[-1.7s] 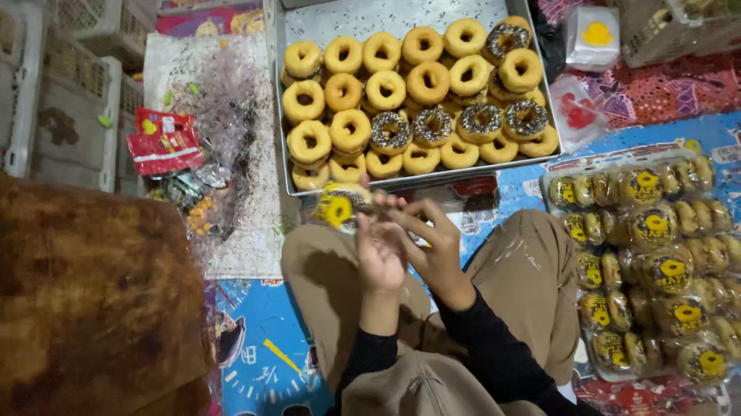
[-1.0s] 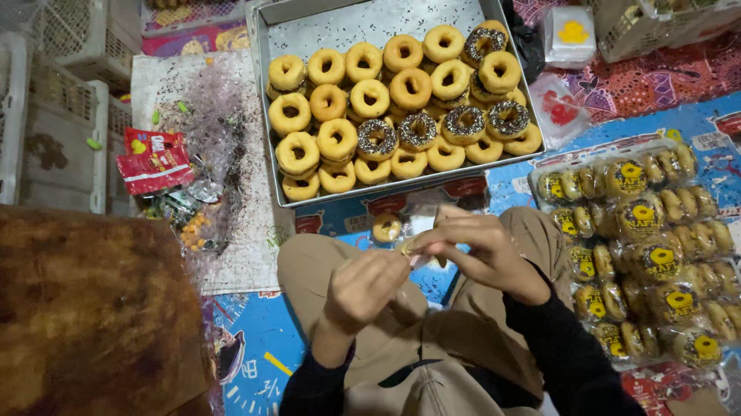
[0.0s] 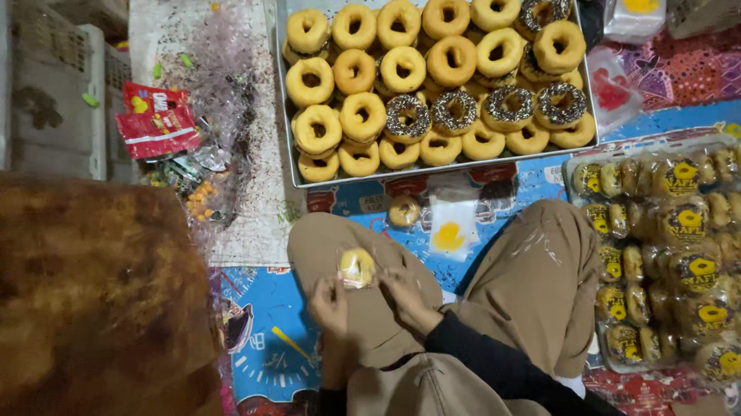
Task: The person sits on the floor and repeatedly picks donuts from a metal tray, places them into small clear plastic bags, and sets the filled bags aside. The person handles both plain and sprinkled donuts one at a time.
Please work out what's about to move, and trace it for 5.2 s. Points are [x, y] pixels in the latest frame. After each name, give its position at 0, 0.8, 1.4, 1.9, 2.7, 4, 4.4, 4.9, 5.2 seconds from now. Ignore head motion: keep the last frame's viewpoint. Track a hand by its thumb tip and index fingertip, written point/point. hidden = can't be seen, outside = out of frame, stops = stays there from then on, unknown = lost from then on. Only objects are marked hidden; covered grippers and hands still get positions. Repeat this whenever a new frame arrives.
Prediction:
sprinkled donut: [357, 267] [425, 216] outside [706, 171] [716, 162] [707, 168] stops
clear bag with yellow logo: [357, 270] [425, 216] outside [706, 170] [716, 162] [710, 167] stops
bagged donut: [403, 213] hidden hidden [650, 195] [656, 180] stops
sprinkled donut: [362, 116] [362, 116] [362, 116] [362, 116] [362, 116] [368, 116] [392, 135] [389, 235] [407, 234]
clear bag with yellow logo: [449, 230] [449, 230] [449, 230] [449, 230] [448, 235] [330, 227] [341, 222] [355, 210] [362, 221]
left hand: [338, 269]/[333, 272] [426, 233]/[427, 215] [559, 202]/[573, 207] [626, 207]/[606, 181] [446, 243]/[442, 233] [302, 222]/[311, 215] [317, 215]/[334, 203] [343, 228]/[353, 201] [352, 236]/[353, 211]
right hand: [381, 266]/[382, 268] [493, 248]/[496, 238] [706, 179]/outside [658, 197]/[709, 162] [665, 172]/[686, 165] [361, 114]/[382, 98] [389, 154]/[400, 111] [400, 254]/[410, 222] [404, 247]/[416, 219]

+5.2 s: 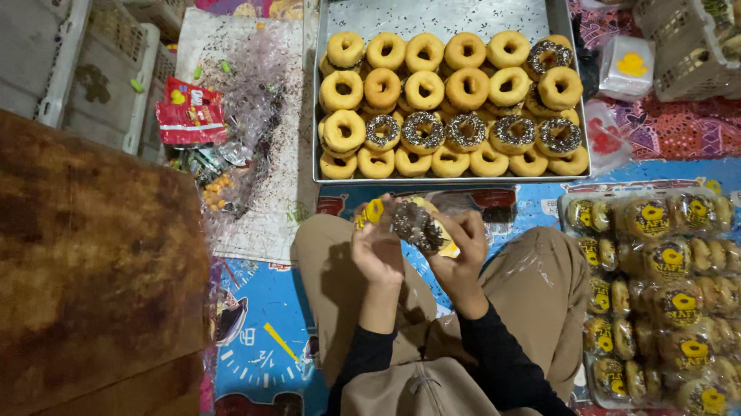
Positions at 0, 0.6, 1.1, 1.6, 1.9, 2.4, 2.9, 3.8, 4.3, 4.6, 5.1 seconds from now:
sprinkled donut: [420, 226] [389, 219] [433, 287] [437, 237] [379, 263] [367, 270] [344, 259] [401, 211] stops
clear bag with yellow logo: [375, 214] [368, 211] [432, 290] [435, 239] [378, 271] [367, 271] [344, 262] [401, 211] stops
sprinkled donut: [344, 131] [344, 131] [344, 131] [344, 131] [344, 131] [344, 131] [344, 131] [344, 131] [334, 130] [375, 203] [372, 227]
clear bag with yellow logo: [449, 240] [449, 240] [449, 240] [449, 240] [449, 240] [449, 240] [449, 240] [480, 218] [275, 232] [299, 223] [361, 215]
left hand: [364, 226]/[368, 204] [380, 226]/[383, 184] [423, 238]/[415, 219] [420, 265]/[423, 251] [362, 228]/[359, 227] [356, 229]/[351, 234] [335, 269]/[332, 272] [476, 249]/[476, 231] [242, 226]/[257, 218] [275, 218]/[293, 204] [360, 218]/[359, 182]
right hand: [415, 239]/[431, 213] [416, 236]/[422, 226] [446, 266]/[442, 253] [447, 259]/[451, 249] [436, 250]/[430, 221] [383, 256]/[379, 250] [366, 261]/[363, 264] [469, 255]/[469, 235] [349, 140]/[329, 113] [373, 215]/[385, 164] [398, 248]/[396, 218]

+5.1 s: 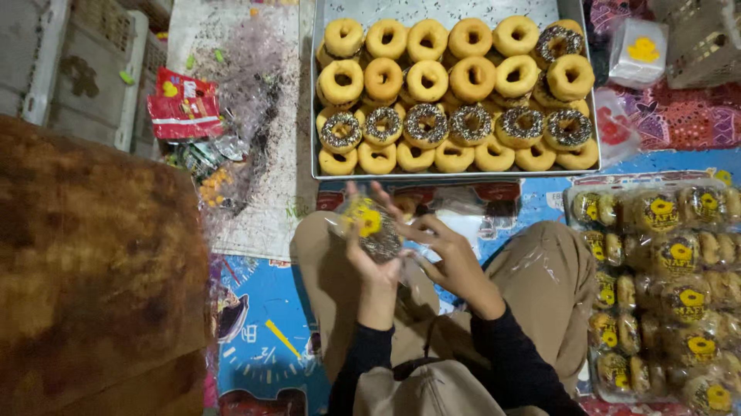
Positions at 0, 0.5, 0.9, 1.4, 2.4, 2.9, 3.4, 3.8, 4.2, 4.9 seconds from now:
sprinkled donut: [404, 207] [404, 207] [404, 207] [404, 207] [404, 207] [404, 207] [404, 207] [418, 218] [569, 282] hidden
clear bag with yellow logo: [404, 207] [404, 207] [404, 207] [404, 207] [404, 207] [404, 207] [404, 207] [418, 218] [569, 282] hidden
sprinkled donut: [375, 231] [436, 231] [471, 230] [457, 239] [427, 255] [359, 251] [421, 267] [475, 281] [528, 294] [696, 265]
clear bag with yellow logo: [364, 221] [435, 231] [476, 232] [463, 245] [429, 255] [360, 255] [423, 270] [478, 283] [532, 296] [700, 265]
left hand: [363, 223]/[360, 185] [411, 233]/[406, 213] [458, 255]/[454, 245] [461, 264]/[447, 254] [417, 267]/[415, 266] [345, 252]/[343, 253] [391, 216]/[386, 214] [416, 237]/[406, 228] [514, 267]/[520, 280] [429, 233]/[436, 237]
right hand: [403, 252]/[400, 223] [446, 258]/[440, 246] [496, 251]/[484, 235] [481, 271]/[479, 249] [490, 232]/[497, 212] [383, 255]/[386, 254] [484, 243]/[476, 247] [483, 274]/[485, 263] [525, 304]/[554, 260] [691, 280]/[715, 249]

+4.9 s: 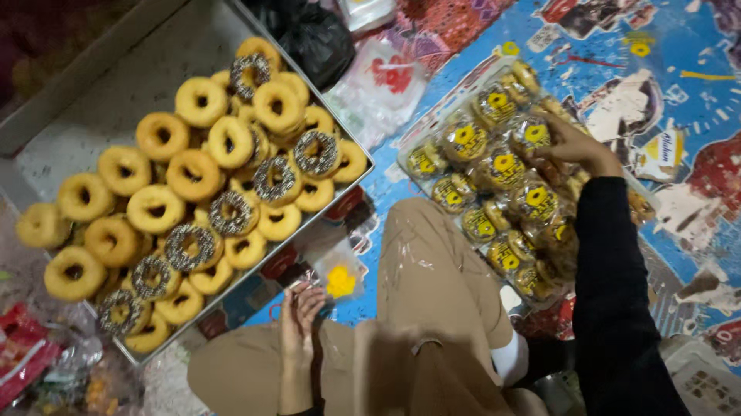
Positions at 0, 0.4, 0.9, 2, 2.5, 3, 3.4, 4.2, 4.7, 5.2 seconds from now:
sprinkled donut: [531, 136] [515, 139] stops
clear bag with yellow logo: [534, 135] [515, 138] stops
sprinkled donut: [315, 153] [315, 153] [315, 153] [315, 153] [315, 153] [315, 253] [236, 353] [232, 413] outside [271, 352]
clear bag with yellow logo: [337, 275] [337, 275] [337, 275] [334, 275] [266, 291] [210, 321] [206, 369] outside outside [271, 356]
left hand: [299, 290]/[314, 282] [442, 257]/[377, 213] [464, 327]/[469, 317] [288, 326]/[267, 313] [236, 286]/[241, 267] [197, 318]/[208, 297] [211, 353]/[201, 305] [265, 404]/[252, 411] outside [260, 362]/[259, 372]
right hand: [535, 154]/[537, 111] [525, 180]/[535, 146] [465, 220]/[458, 199] [341, 264]/[339, 263] [337, 299]/[322, 276] [320, 263]/[339, 208] [274, 351]/[243, 330] [265, 390]/[243, 390] [306, 296]/[285, 274] [313, 310]/[311, 300]

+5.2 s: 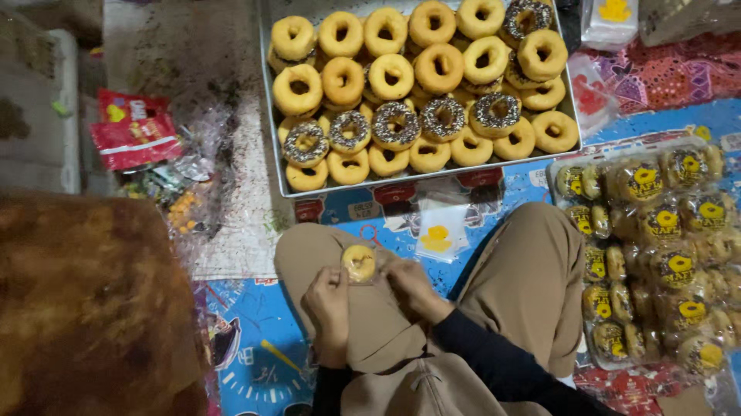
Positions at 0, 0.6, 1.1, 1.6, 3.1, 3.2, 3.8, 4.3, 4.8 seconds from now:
sprinkled donut: [359, 262] [393, 210] [393, 210] [393, 210] [393, 210] [393, 210] [393, 210] hidden hidden
clear bag with yellow logo: [359, 266] [393, 210] [393, 210] [393, 210] [393, 210] [393, 210] [393, 210] hidden hidden
sprinkled donut: [496, 112] [496, 112] [496, 112] [422, 240] [410, 289] [369, 310] [338, 257] [399, 214] [394, 207]
clear bag with yellow logo: [439, 232] [443, 211] [366, 204] [372, 210] [412, 293] [370, 317] [338, 261] [399, 214] [394, 207]
clear bag with yellow logo: hidden hidden [438, 233] [438, 233] [438, 233] [438, 233] [438, 233] [429, 232] [387, 227]
left hand: [347, 264]/[340, 271] [453, 223]/[454, 221] [347, 197]/[355, 191] [356, 212]/[369, 198] [402, 299]/[402, 293] [370, 281]/[369, 276] [326, 265]/[323, 272] [405, 213]/[396, 201] [348, 219]/[353, 209]
right hand: [389, 256]/[392, 246] [453, 240]/[450, 234] [470, 165]/[512, 138] [426, 256]/[444, 222] [453, 267]/[450, 243] [451, 242]/[447, 209] [376, 251]/[379, 256] [432, 224]/[433, 224] [418, 237]/[421, 205]

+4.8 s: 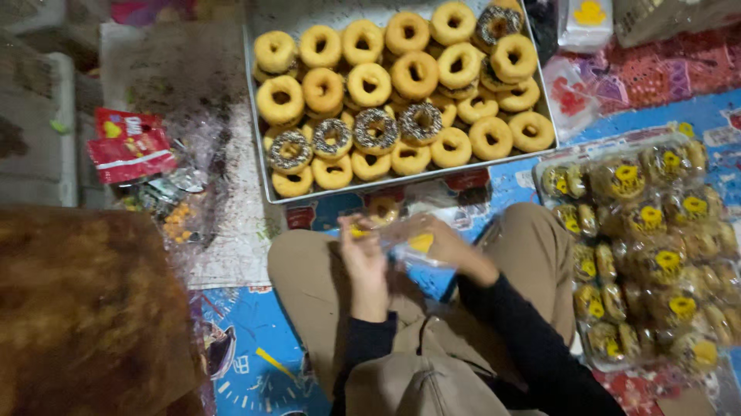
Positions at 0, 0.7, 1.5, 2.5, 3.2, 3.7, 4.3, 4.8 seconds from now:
sprinkled donut: [420, 122] [352, 245] [422, 301] [356, 250] [387, 212] stops
clear bag with yellow logo: [373, 232] [344, 241] [419, 302] [356, 252] [387, 212] stops
sprinkled donut: [375, 129] [375, 129] [375, 129] [375, 129] [375, 129] [385, 133] [365, 249] [372, 264]
clear bag with yellow logo: hidden [431, 237] [431, 237] [431, 237] [474, 210] [308, 229] [344, 230] [322, 231]
left hand: [339, 226]/[344, 216] [333, 236]/[337, 211] [408, 311]/[408, 297] [342, 253]/[335, 261] [475, 254]/[475, 234] [283, 232]/[295, 223] [324, 238]/[339, 218] [339, 267]/[335, 200]
right hand: [406, 241]/[409, 209] [371, 265]/[375, 228] [419, 299]/[416, 286] [406, 242]/[407, 245] [461, 258]/[456, 232] [379, 160]/[410, 122] [380, 272]/[388, 238] [378, 276]/[394, 244]

